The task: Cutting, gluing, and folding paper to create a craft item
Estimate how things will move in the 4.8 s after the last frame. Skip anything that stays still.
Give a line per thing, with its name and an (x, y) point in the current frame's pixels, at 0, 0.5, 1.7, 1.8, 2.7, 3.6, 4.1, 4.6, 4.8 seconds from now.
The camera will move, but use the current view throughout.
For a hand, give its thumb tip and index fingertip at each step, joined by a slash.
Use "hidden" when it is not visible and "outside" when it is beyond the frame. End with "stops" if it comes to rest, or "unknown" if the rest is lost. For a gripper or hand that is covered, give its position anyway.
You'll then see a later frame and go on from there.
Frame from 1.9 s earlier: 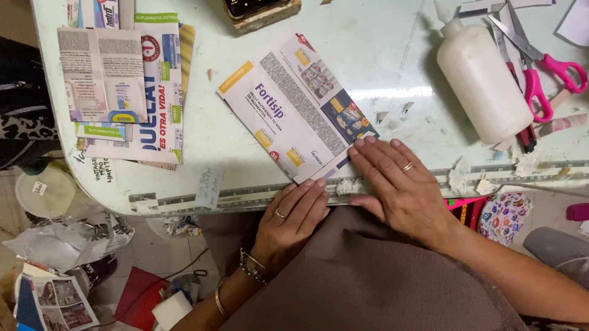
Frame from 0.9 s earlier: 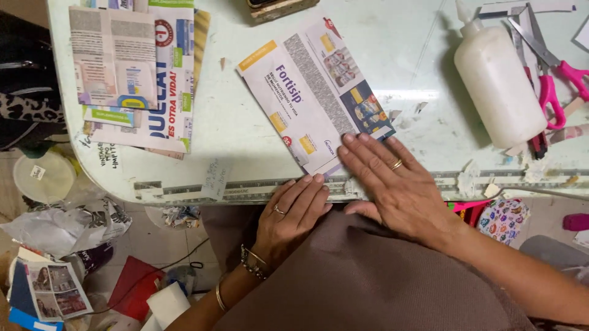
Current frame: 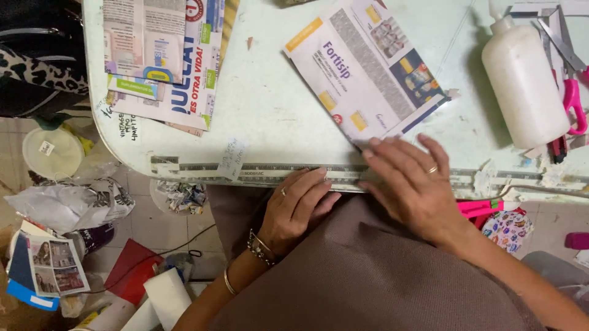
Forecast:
white Fortisip paper envelope: (365, 72) (350, 96) (463, 105) (439, 83) (246, 116) hidden hidden hidden hidden
stack of folded flyer envelopes: (164, 57) (164, 57) (164, 57) (164, 57) (38, 50) (142, 35) (177, 31) (158, 49) (158, 49)
grey and white Dove magazine page: hidden hidden hidden hidden hidden hidden outside outside (478, 135)
left hand: (339, 193)/(329, 184) (304, 161)/(309, 149) (199, 123)/(116, 103) (143, 74)/(47, 57) (7, 60)/(0, 21) unknown
right hand: (361, 183)/(369, 152) (358, 200)/(373, 163) (456, 193)/(453, 199) (368, 211)/(355, 193) (283, 211)/(265, 166) outside outside outside (583, 114)/(582, 99)

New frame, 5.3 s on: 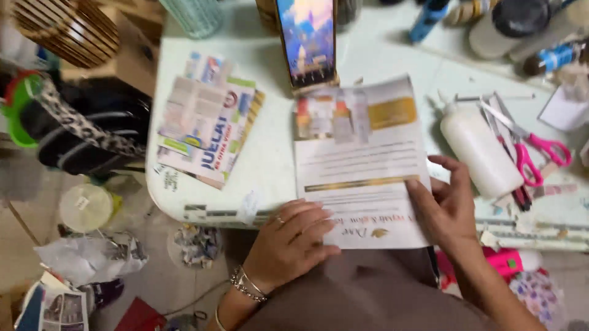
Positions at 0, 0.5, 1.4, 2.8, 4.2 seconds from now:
grey and white Dove magazine page: (361, 165) (343, 165) (346, 154) (346, 157) (339, 156)
left hand: (342, 250)/(333, 225) (318, 238)/(329, 223) (295, 195)/(276, 182) (294, 190)/(296, 181) (377, 245)/(369, 205)
right hand: (414, 183)/(431, 162) (390, 265)/(384, 218) (392, 178)/(406, 176) (397, 189)/(386, 174) (399, 189)/(424, 172)

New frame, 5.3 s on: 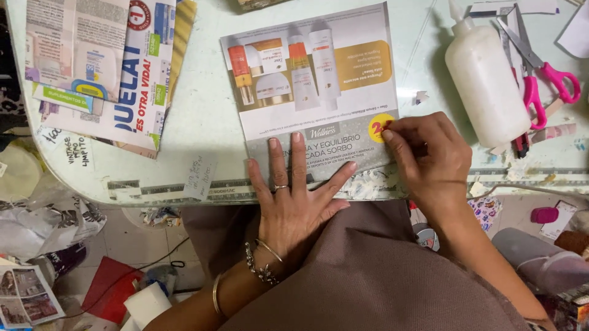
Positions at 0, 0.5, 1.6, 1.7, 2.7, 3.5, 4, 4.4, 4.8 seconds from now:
grey and white Dove magazine page: (313, 95) (312, 98) (312, 108) (312, 106) (310, 104) (338, 141) (354, 140) (365, 141) (338, 130)
left hand: (361, 207)/(354, 165) (347, 215)/(327, 163) (293, 213)/(274, 196) (290, 213)/(269, 198) (278, 211)/(257, 210) (308, 220)/(323, 210) (260, 156)/(284, 143) (317, 120)/(329, 84) (326, 211)/(326, 160)
right hand: (389, 132)/(393, 127) (363, 151)/(364, 133) (297, 188)/(318, 185) (307, 187)/(321, 185) (428, 157)/(431, 150) (378, 134)/(393, 97) (391, 173)/(414, 155) (336, 256)/(331, 240) (381, 206)/(367, 169)

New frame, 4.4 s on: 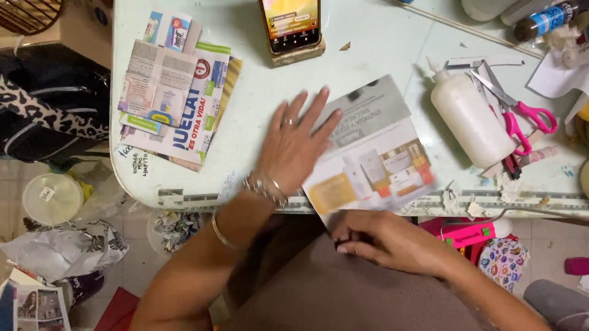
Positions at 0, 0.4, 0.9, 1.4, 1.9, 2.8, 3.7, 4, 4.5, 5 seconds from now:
grey and white Dove magazine page: (366, 156) (345, 148) (345, 156) (344, 146) (340, 145) (344, 148) (336, 143) stops
left hand: (328, 142)/(337, 114) (334, 214)/(335, 170) (282, 219)/(302, 194) (296, 178)/(284, 179) (291, 169)/(285, 167) (357, 207)/(345, 167) (361, 209)/(357, 169) (361, 208)/(356, 170) (322, 183)/(326, 179) (300, 184)/(313, 171)
right hand: (343, 252)/(339, 239) (384, 217)/(369, 181) (390, 189)/(384, 191) (396, 166)/(406, 174) (388, 158)/(411, 164) (394, 152)/(412, 157) (391, 152)/(412, 140) (391, 151)/(388, 148) (339, 181)/(357, 166) (360, 174)/(373, 172)

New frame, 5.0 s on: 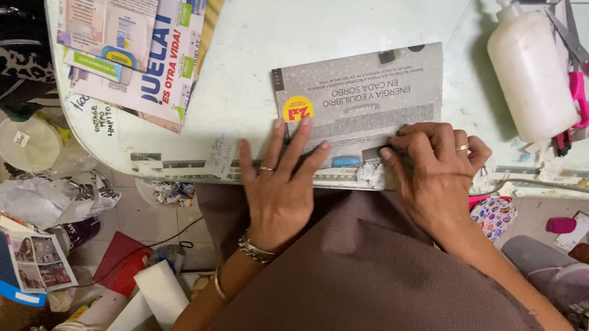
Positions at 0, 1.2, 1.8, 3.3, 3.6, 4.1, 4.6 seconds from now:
grey and white Dove magazine page: (359, 109) (365, 105) (360, 109) (374, 105) (406, 116) (393, 104) (382, 101)
white glue bottle: (532, 75) (532, 75) (532, 75) (527, 67) (573, 78) (554, 165) (483, 190)
left hand: (310, 155)/(328, 142) (296, 178)/(323, 146) (294, 177)/(324, 145) (406, 200)/(408, 149) (380, 209)/(374, 167) (349, 177)/(346, 128) (319, 157)/(337, 134)
right hand: (385, 146)/(401, 144) (312, 171)/(336, 172) (376, 160)/(395, 173) (506, 118)/(569, 62) (557, 105)/outside outside (558, 215)/(554, 179)

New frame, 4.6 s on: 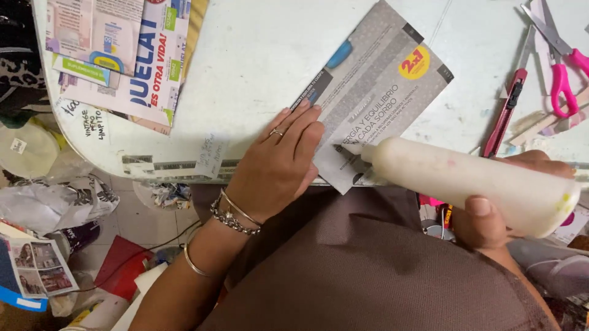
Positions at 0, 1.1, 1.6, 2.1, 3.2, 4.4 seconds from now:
grey and white Dove magazine page: (365, 97) (367, 86) stops
white glue bottle: (469, 182) (415, 208) (437, 185) (466, 157) (536, 84) (519, 76)
left hand: (306, 154)/(322, 131) (295, 134)/(314, 109) (295, 132)/(312, 109) (295, 127)/(311, 111) (291, 121)/(295, 115) (285, 119)/(288, 114)
right hand: (539, 204)/(533, 168) (440, 197)/(419, 234) (445, 208)/(488, 179) (468, 155)/(503, 149) (531, 98)/outside (525, 88)/outside

